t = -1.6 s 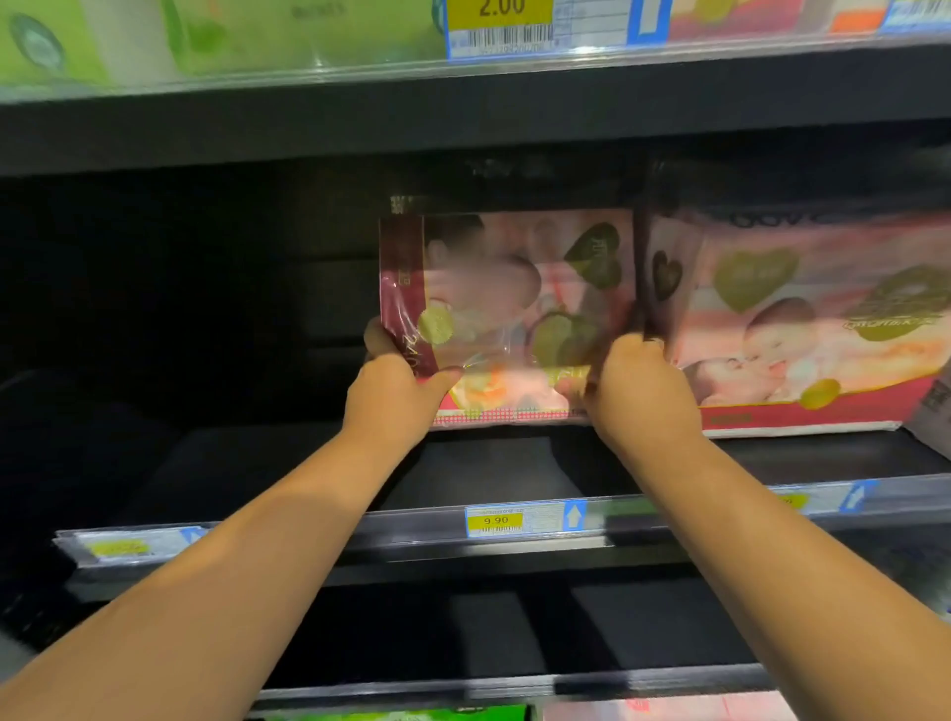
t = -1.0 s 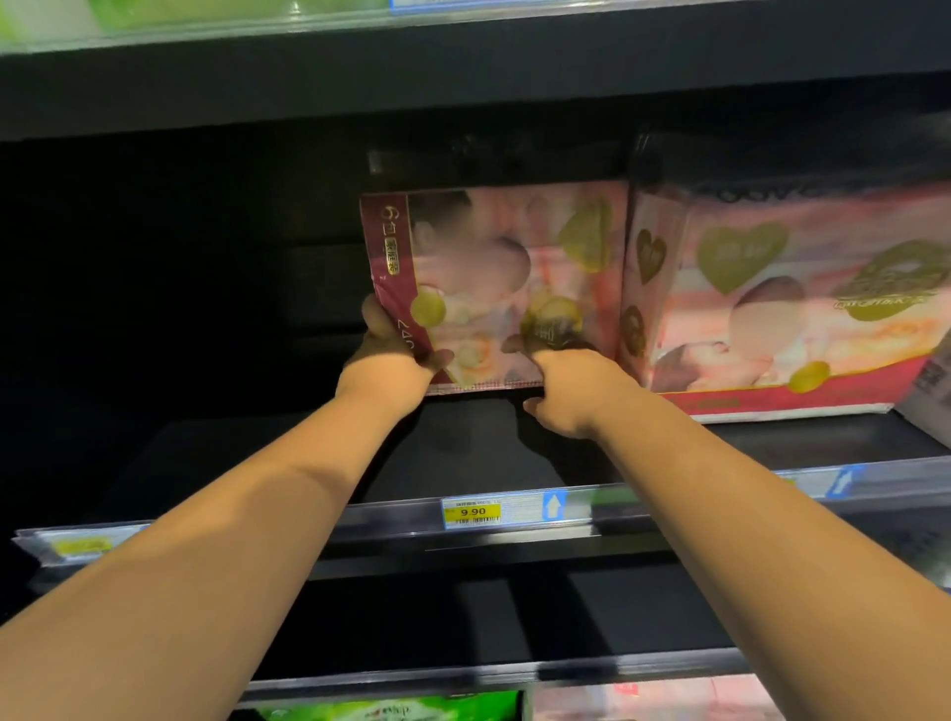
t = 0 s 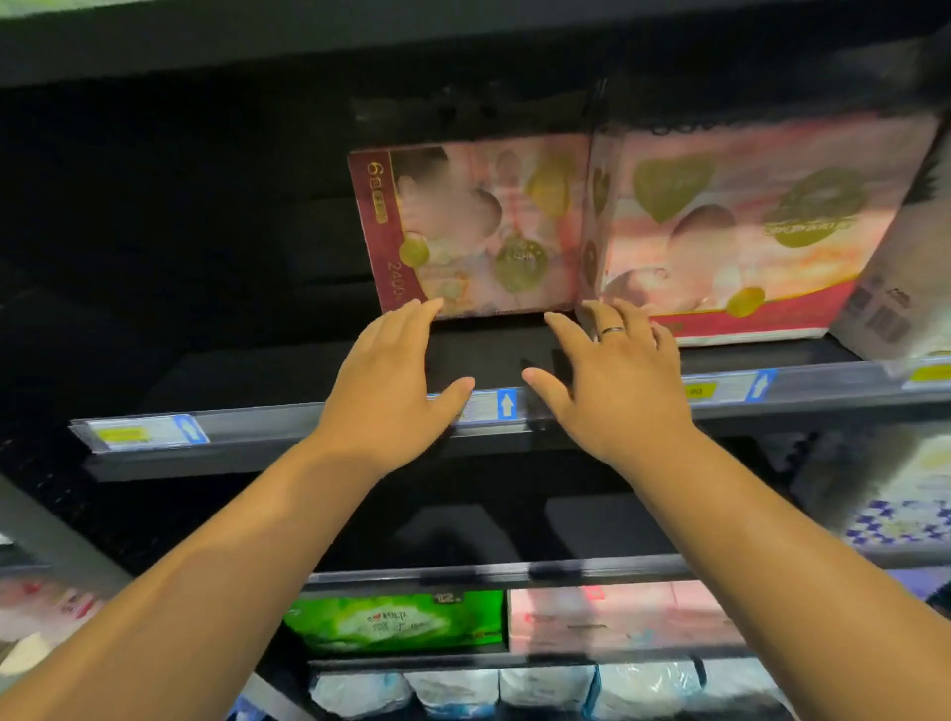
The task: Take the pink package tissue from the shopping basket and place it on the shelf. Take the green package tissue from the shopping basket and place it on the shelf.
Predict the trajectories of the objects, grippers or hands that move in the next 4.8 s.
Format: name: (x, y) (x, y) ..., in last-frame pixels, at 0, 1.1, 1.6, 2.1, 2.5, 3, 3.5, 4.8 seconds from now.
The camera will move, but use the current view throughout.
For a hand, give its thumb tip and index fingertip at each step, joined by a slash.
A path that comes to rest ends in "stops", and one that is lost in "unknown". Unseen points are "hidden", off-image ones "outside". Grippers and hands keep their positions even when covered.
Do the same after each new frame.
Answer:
left hand: (477, 376)/(441, 287) outside outside outside outside outside outside outside
right hand: (535, 369)/(559, 310) outside unknown

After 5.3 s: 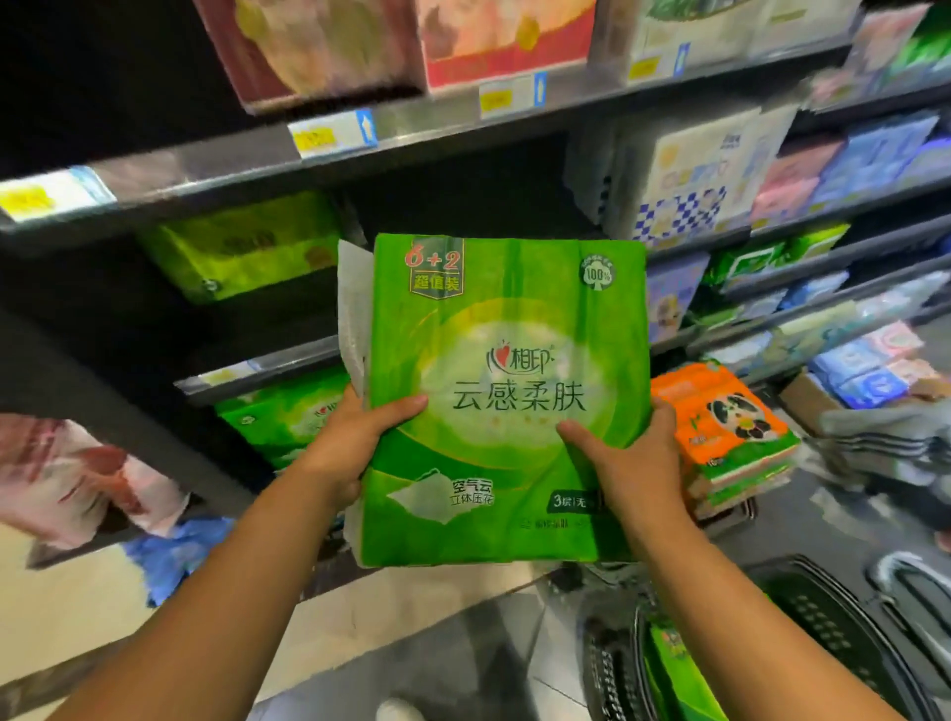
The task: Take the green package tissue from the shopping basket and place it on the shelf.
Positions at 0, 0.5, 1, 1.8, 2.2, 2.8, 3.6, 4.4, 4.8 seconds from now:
green 6+2 tissue pack: (508, 398) (201, 273) (53, 277) (53, 49) outside outside outside outside outside
left hand: (428, 401)/(405, 372) (91, 297)/(109, 262) outside outside outside outside (103, 119)/outside (159, 103)/(99, 4) (151, 126)/(106, 26)
right hand: (561, 421)/(625, 393) (315, 266)/(395, 211) (115, 167)/(134, 108) outside outside outside outside outside/(171, 16) (162, 77)/(194, 82)

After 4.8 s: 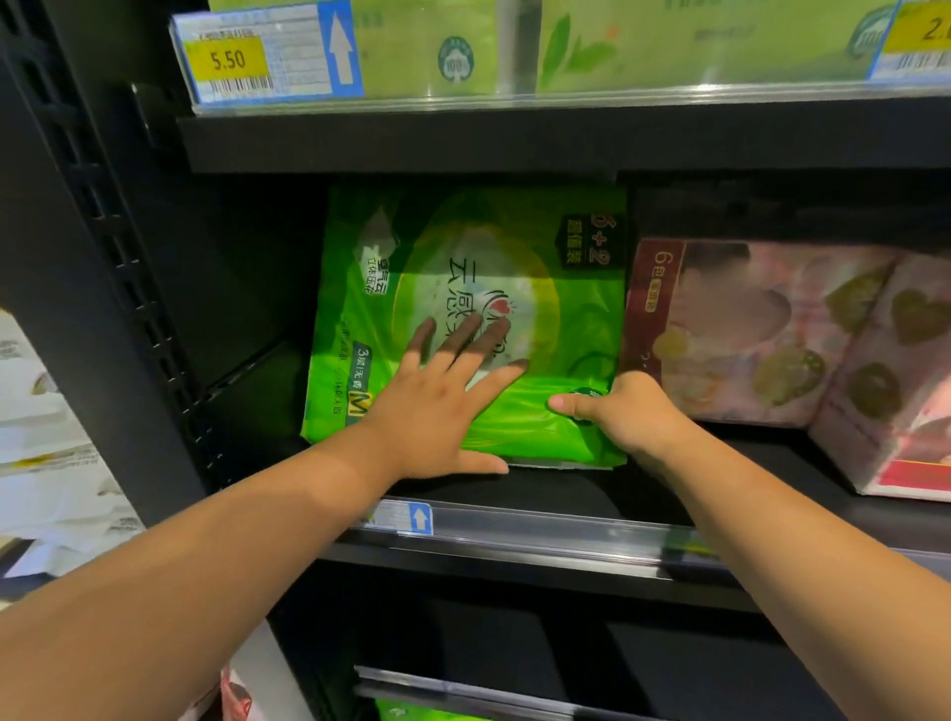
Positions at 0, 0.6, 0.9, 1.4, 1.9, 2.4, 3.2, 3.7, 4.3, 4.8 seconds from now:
green 6+2 tissue pack: (473, 320) (478, 303) (480, 294) stops
left hand: (510, 454)/(516, 349) (462, 418)/(476, 340) (442, 400)/(473, 332) (449, 395)/(470, 298) (458, 378)/(462, 274) (460, 383)/(477, 281) (438, 322)/(362, 279) (433, 279)/(378, 284) (445, 304)/(369, 286) (442, 320)/(375, 282)
right hand: (543, 402)/(569, 408) (543, 413)/(563, 377) (548, 393)/(563, 361) (555, 330)/(542, 311) (533, 347)/(558, 243) (529, 348)/(554, 240) (564, 347)/(579, 260) (562, 348)/(580, 258) (540, 312)/(609, 257) (524, 291)/(572, 268)

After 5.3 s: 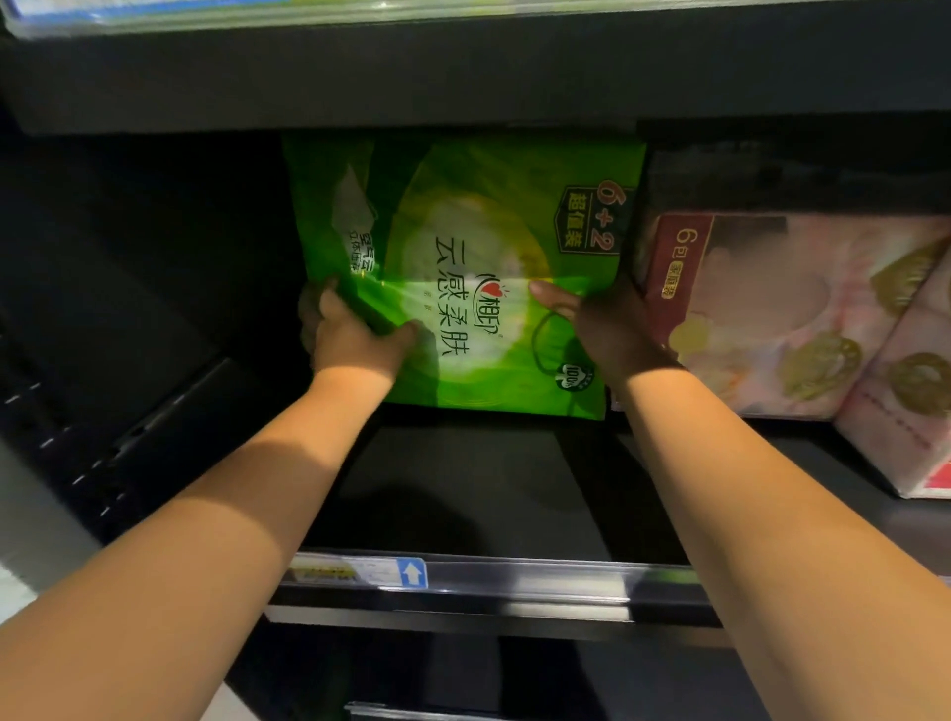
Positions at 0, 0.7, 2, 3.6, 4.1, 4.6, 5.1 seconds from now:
left hand: (422, 323)/(338, 275) (473, 388)/(470, 277) outside outside outside outside outside
right hand: (531, 283)/(581, 254) (550, 277)/(602, 250) unknown

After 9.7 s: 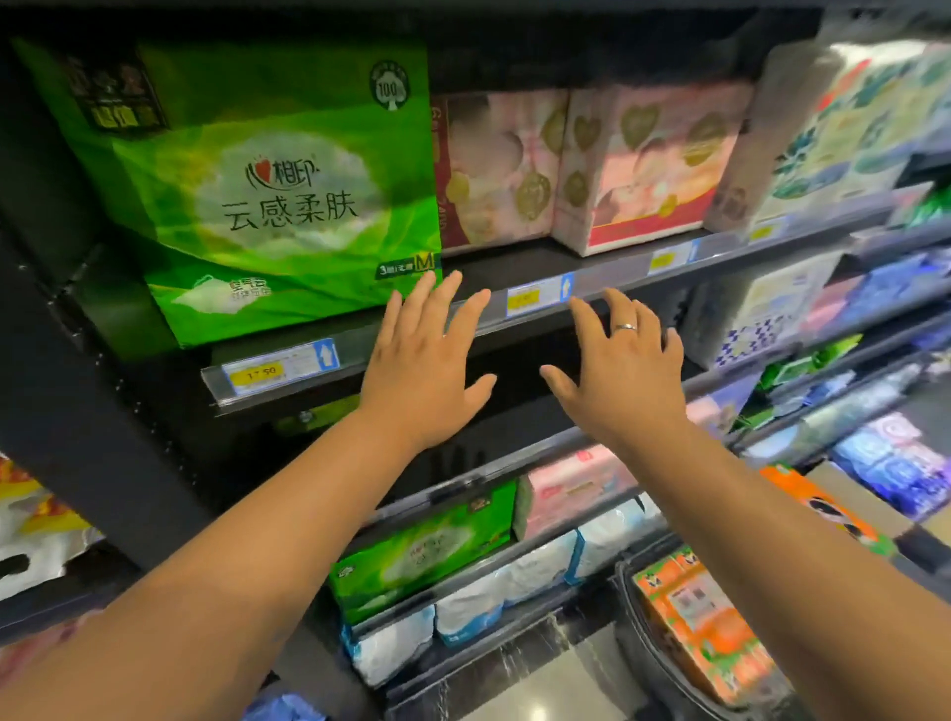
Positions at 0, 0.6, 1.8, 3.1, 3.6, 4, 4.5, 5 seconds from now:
green 6+2 tissue pack: hidden outside outside outside outside outside (905, 678) (810, 533)
left hand: (494, 368)/(478, 281) (851, 558)/(849, 472) outside outside outside outside (945, 621)/(865, 594) (873, 554)/(790, 514)
right hand: (544, 361)/(578, 290) (898, 598)/outside outside outside outside outside outside outside

